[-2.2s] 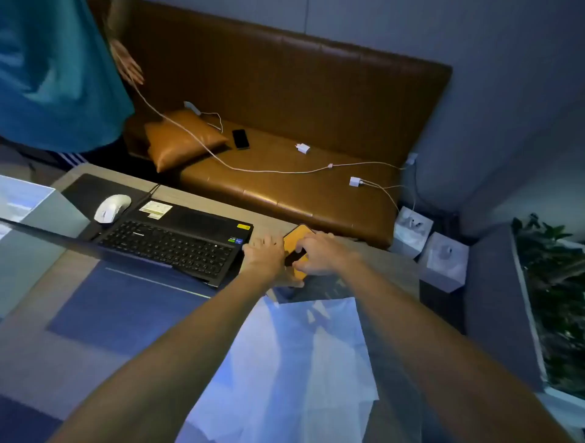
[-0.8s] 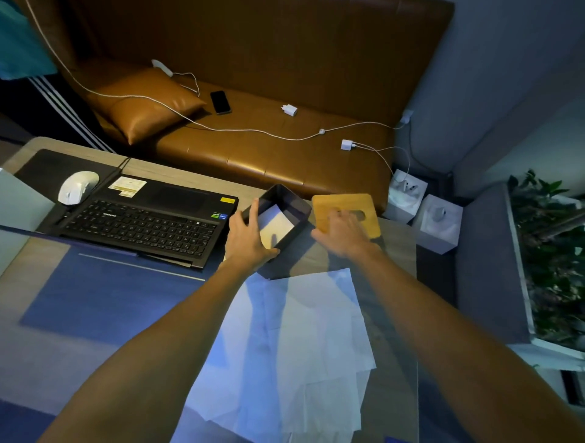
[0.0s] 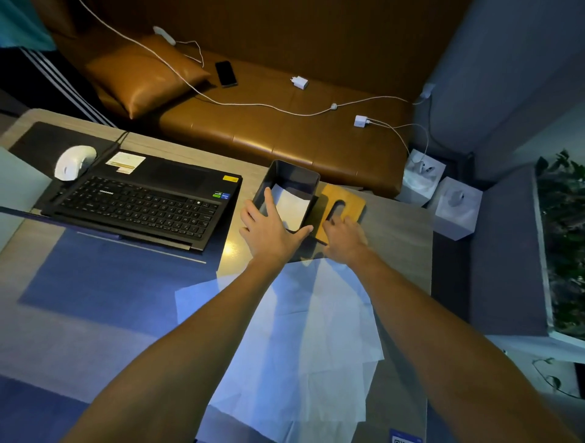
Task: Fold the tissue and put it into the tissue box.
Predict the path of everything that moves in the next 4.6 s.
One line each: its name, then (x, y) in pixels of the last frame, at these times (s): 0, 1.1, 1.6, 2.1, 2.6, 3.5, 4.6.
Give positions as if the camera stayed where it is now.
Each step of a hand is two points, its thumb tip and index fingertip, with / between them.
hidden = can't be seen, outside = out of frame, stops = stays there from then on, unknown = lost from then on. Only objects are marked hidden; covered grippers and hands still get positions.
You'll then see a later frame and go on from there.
black tissue box: (288, 199) (280, 218) stops
white tissue sheet: (315, 311) (307, 323) (305, 341) (310, 342) (309, 328) (314, 314) (315, 392)
left hand: (311, 224)/(265, 189) (305, 304)/(302, 271) (310, 312)/(314, 285) (299, 325)/(304, 294) (313, 308)/(315, 274) (308, 265)/(301, 248) (301, 352)/(303, 347)
right hand: (324, 247)/(329, 225) (319, 282)/(318, 269) (326, 294)/(332, 272) (341, 312)/(350, 290) (324, 288)/(334, 266) (344, 263)/(342, 265) (347, 353)/(349, 353)

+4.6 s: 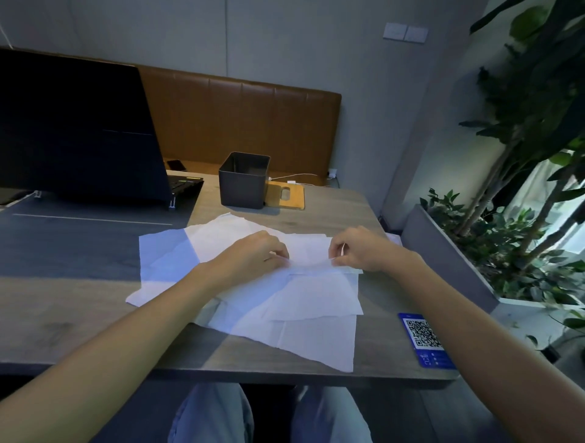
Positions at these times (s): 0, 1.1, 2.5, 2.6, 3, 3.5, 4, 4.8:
white tissue sheet: (309, 256) (300, 255) (299, 238) (297, 240) (298, 255) (296, 267) (302, 263) (307, 259)
left hand: (286, 257)/(287, 261) (294, 246)/(290, 235) (282, 217)/(281, 214) (279, 216)/(280, 213) (269, 233)/(266, 235) (293, 261)/(291, 248) (291, 259)/(290, 240) (297, 270)/(293, 250)
right hand: (331, 261)/(332, 260) (310, 249)/(305, 237) (316, 212)/(317, 217) (318, 212)/(319, 216) (318, 225)/(317, 232) (299, 258)/(300, 244) (324, 252)/(332, 253) (329, 215)/(327, 215)

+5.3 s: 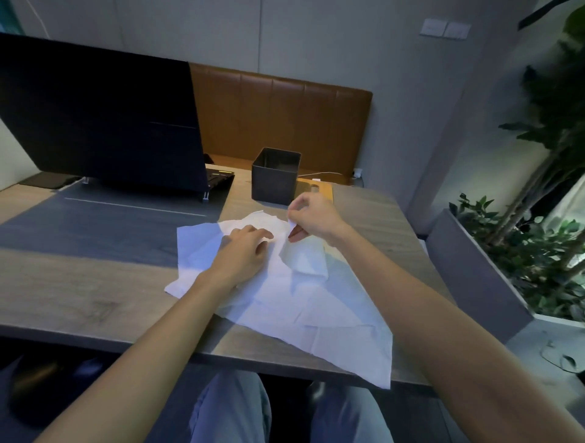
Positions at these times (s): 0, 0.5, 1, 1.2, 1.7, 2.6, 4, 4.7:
white tissue sheet: (300, 254) (295, 255) (302, 253) (307, 247) (316, 237) (294, 263) (302, 258) (293, 227)
left hand: (261, 240)/(273, 236) (269, 241)/(274, 236) (287, 247)/(285, 228) (308, 210)/(302, 198) (307, 196)/(311, 204) (292, 258)/(288, 241) (287, 265)/(277, 236) (271, 218)/(273, 214)
right hand: (288, 210)/(288, 209) (310, 228)/(308, 229) (317, 237)/(320, 225) (309, 221)/(307, 206) (319, 208)/(320, 203) (296, 255)/(288, 249) (310, 231)/(307, 234) (312, 220)/(315, 210)

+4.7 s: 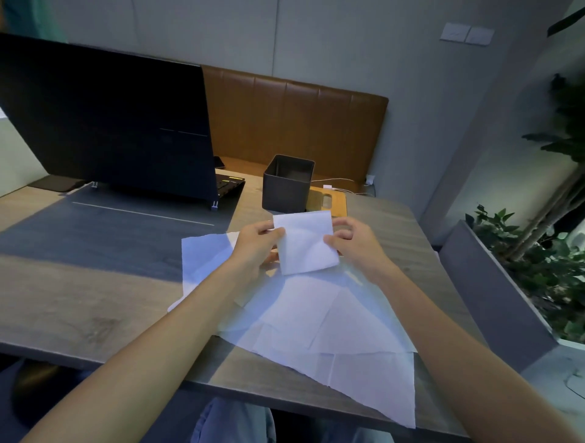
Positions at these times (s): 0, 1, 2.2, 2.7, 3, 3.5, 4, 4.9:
white tissue sheet: (305, 242) (291, 172) hidden (308, 179) (308, 179) hidden hidden hidden
white tissue sheet: hidden (299, 284) (299, 284) (299, 284) (304, 284) (320, 273) stops
pile of white tissues: (302, 320) (302, 320) (302, 320) (302, 320) (311, 313) (337, 305) (345, 325) (345, 325)
left hand: (282, 231)/(284, 226) (279, 168)/(277, 163) (305, 171)/(304, 171) (305, 247)/(309, 246) (312, 274)/(308, 249) (322, 278)/(310, 252) (310, 278)/(298, 246) (316, 262)/(313, 242)
right hand: (325, 235)/(329, 224) (306, 175)/(303, 172) (306, 176)/(304, 170) (310, 249)/(309, 241) (320, 254)/(317, 245) (344, 261)/(338, 250) (330, 265)/(333, 247) (320, 257)/(323, 240)

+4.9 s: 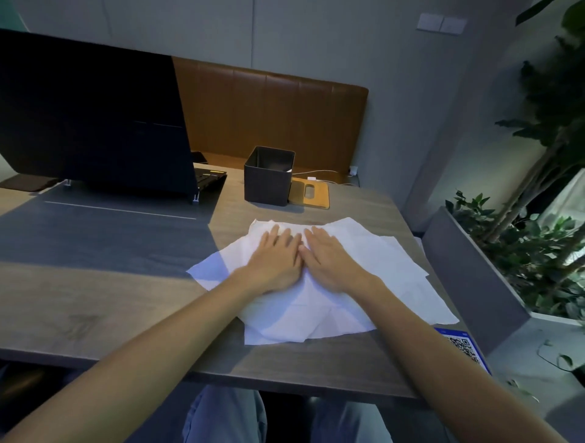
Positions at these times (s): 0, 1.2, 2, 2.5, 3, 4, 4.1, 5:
white tissue sheet: (301, 263) (302, 261) (293, 256) (292, 270) (293, 276) (300, 268) (300, 267) (297, 264)
left hand: (299, 251)/(297, 232) (256, 210)/(260, 208) (259, 207)/(271, 212) (260, 254)/(272, 249) (263, 293)/(269, 290) (287, 251)/(295, 245) (283, 252)/(291, 242) (270, 244)/(277, 231)
right hand: (303, 246)/(306, 229) (332, 216)/(330, 221) (313, 223)/(318, 222) (324, 279)/(327, 276) (319, 295)/(326, 288) (308, 246)/(306, 252) (310, 247)/(307, 252) (324, 237)/(319, 238)

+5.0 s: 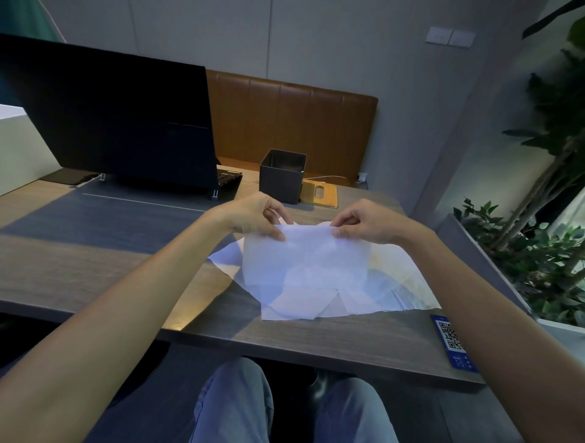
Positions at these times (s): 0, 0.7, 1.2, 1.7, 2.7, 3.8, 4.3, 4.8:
white tissue sheet: (306, 257) (302, 256) (301, 254) (297, 266) (312, 257) (300, 248) (270, 257) (272, 259)
left hand: (283, 233)/(289, 223) (271, 224)/(274, 228) (261, 225)/(268, 223) (293, 258)/(293, 242) (282, 253)/(277, 236) (270, 245)/(264, 235) (236, 243)/(240, 236) (267, 256)/(274, 238)
right hand: (332, 228)/(328, 230) (345, 233)/(342, 237) (347, 235)/(345, 237) (299, 261)/(301, 242) (341, 249)/(348, 236) (306, 200)/(304, 195) (253, 223)/(255, 219) (274, 243)/(273, 242)

